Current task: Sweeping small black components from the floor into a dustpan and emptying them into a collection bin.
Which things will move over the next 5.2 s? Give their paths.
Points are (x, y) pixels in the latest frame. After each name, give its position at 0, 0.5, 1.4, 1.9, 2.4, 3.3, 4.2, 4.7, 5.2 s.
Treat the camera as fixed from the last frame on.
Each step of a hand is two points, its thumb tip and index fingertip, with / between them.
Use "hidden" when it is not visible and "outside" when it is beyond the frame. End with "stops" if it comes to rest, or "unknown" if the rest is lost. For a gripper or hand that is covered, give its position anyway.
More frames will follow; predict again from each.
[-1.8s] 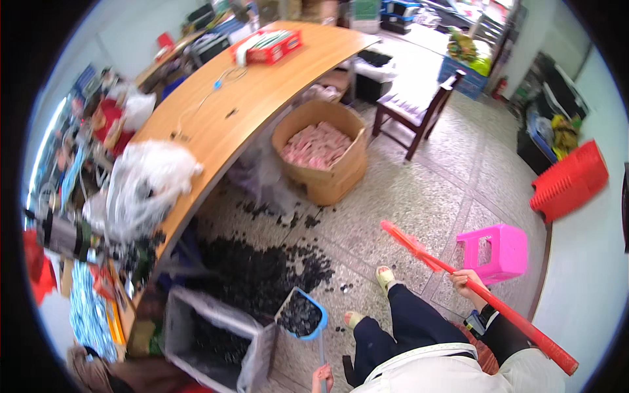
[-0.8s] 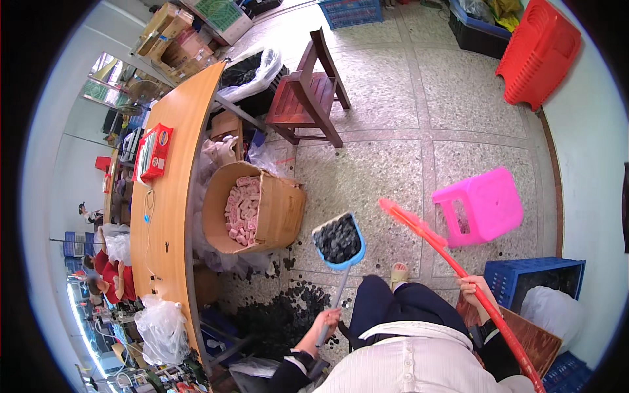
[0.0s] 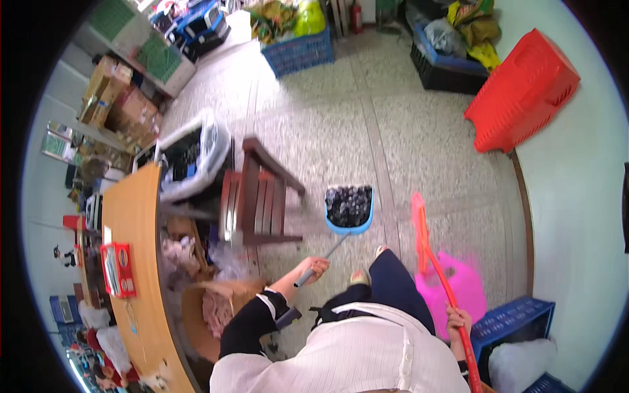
red broom: (442, 282) (441, 183) (312, 66) (259, 51) (235, 59) (229, 66) (229, 64) (230, 67) (238, 60)
blue long-handled dustpan: (348, 213) (311, 117) (161, 103) (164, 131) (165, 131) (158, 144) (155, 156) (158, 144) (137, 127)
left hand: (324, 259)/(321, 261) (289, 155)/(295, 155) (154, 122)/(157, 120) (164, 140)/(163, 140) (172, 134)/(172, 135) (176, 149)/(176, 152) (198, 146)/(202, 147) (189, 139)/(191, 140) (178, 118)/(179, 119)
right hand: (459, 309)/(449, 302) (449, 179)/(442, 181) (317, 61)/(315, 65) (266, 41)/(264, 45) (237, 52)/(236, 56) (232, 59)/(231, 63) (230, 58)/(231, 61) (224, 71)/(225, 74) (232, 63)/(233, 64)

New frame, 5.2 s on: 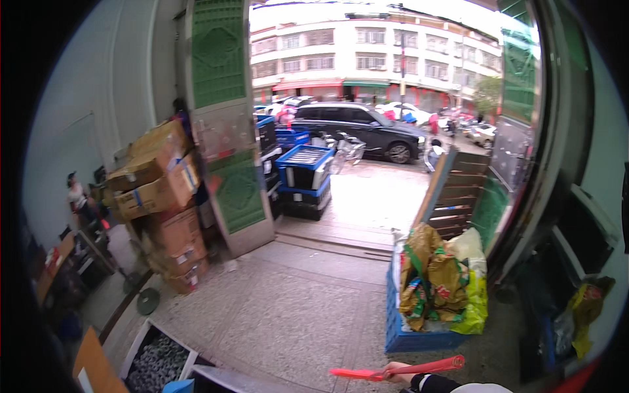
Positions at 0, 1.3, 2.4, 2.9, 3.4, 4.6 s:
red broom: (393, 371) outside hidden hidden hidden hidden
right hand: (382, 371)/(382, 372) outside unknown

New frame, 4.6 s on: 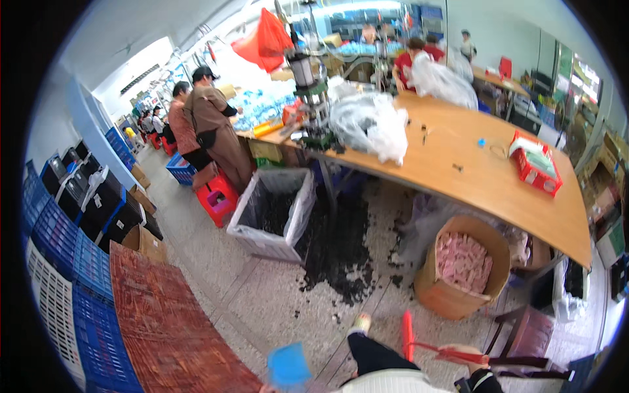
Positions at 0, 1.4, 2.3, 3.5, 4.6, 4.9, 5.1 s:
red broom: (442, 352) (383, 248) (339, 228) (372, 243) (373, 301) (373, 293) (381, 259)
blue long-handled dustpan: (288, 366) (294, 268) (261, 277) (278, 268) (286, 255) (295, 250) (298, 260)
left hand: outside/(272, 389) (250, 284)/(255, 285) (237, 290)/(240, 295) (233, 283)/(233, 284) (231, 265)/(233, 261) (242, 258)/(245, 261) (242, 269)/(247, 273)
right hand: (447, 350)/(440, 350) (390, 259)/(387, 256) (337, 229)/(339, 231) (371, 242)/(371, 247) (371, 305)/(368, 308) (370, 295)/(372, 294) (377, 263)/(378, 260)

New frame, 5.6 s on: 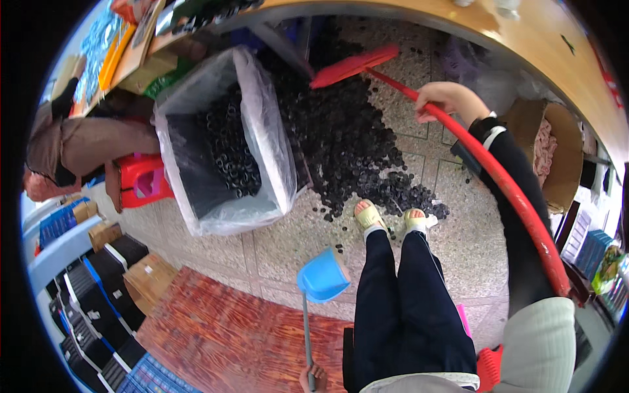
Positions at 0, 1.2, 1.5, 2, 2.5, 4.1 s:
red broom: (428, 106) (334, 273) (290, 296) (331, 277) (310, 276) (463, 297)
blue long-handled dustpan: (321, 278) (299, 301) (316, 330) (348, 325) (344, 323) (334, 319)
left hand: (306, 369)/(312, 364) (331, 375)/(334, 368) (359, 382)/(361, 373) (372, 367)/(375, 361) (375, 378)/(377, 370) (335, 388)/(335, 384)
right hand: (419, 102)/(413, 99) (343, 288)/(339, 280) (298, 301)/(299, 299) (345, 285)/(341, 278) (311, 284)/(311, 278) (475, 310)/(465, 297)

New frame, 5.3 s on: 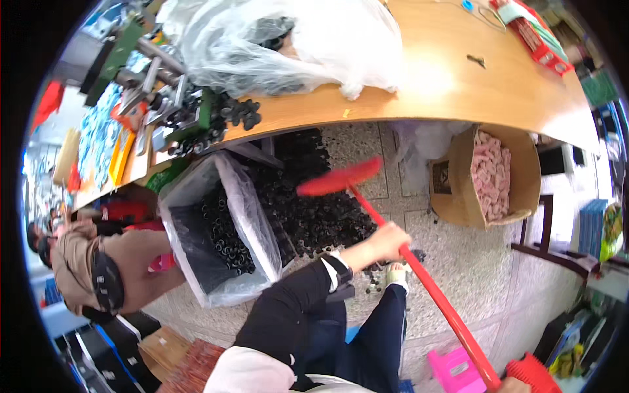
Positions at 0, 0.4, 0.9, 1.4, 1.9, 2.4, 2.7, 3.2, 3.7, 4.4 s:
red broom: (398, 246) (352, 227) (377, 288) (343, 267) (356, 274) (347, 268) (356, 272) (330, 269) (378, 294) (393, 323)
left hand: (404, 256)/(403, 251) (339, 231)/(339, 228) (368, 296)/(366, 292) (330, 269)/(329, 267) (351, 277)/(350, 275) (345, 272)/(342, 271) (363, 279)/(361, 277) (332, 277)/(329, 272) (375, 297)/(373, 295) (370, 306)/(369, 304)
right hand: outside (377, 358)/(372, 367) outside outside outside outside outside outside outside outside

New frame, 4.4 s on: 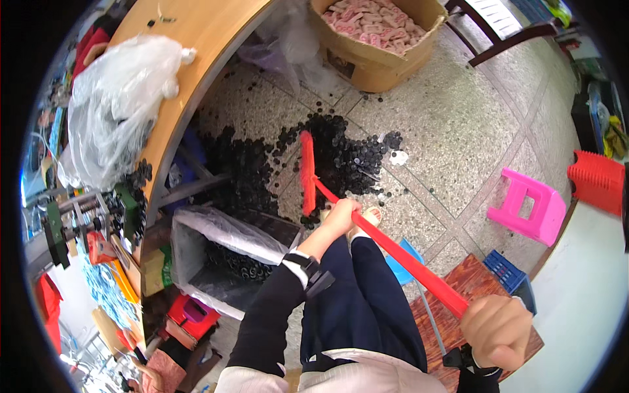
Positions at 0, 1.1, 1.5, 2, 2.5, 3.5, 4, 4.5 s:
red broom: (352, 214) (417, 215) (311, 134) (345, 150) (389, 192) (270, 62) (394, 141) (432, 234)
left hand: (358, 216)/(354, 216) (406, 230)/(402, 227) (286, 137)/(284, 138) (337, 164)/(335, 165) (387, 221)/(384, 221) (279, 96)/(279, 97) (383, 168)/(380, 166) (401, 249)/(401, 245)
right hand: (489, 350)/(489, 350) (511, 365)/(495, 375) (392, 168)/(393, 186) (433, 234)/(425, 250) (500, 348)/(486, 363) (314, 6)/(319, 23) (513, 251)/(496, 280) (489, 386)/outside

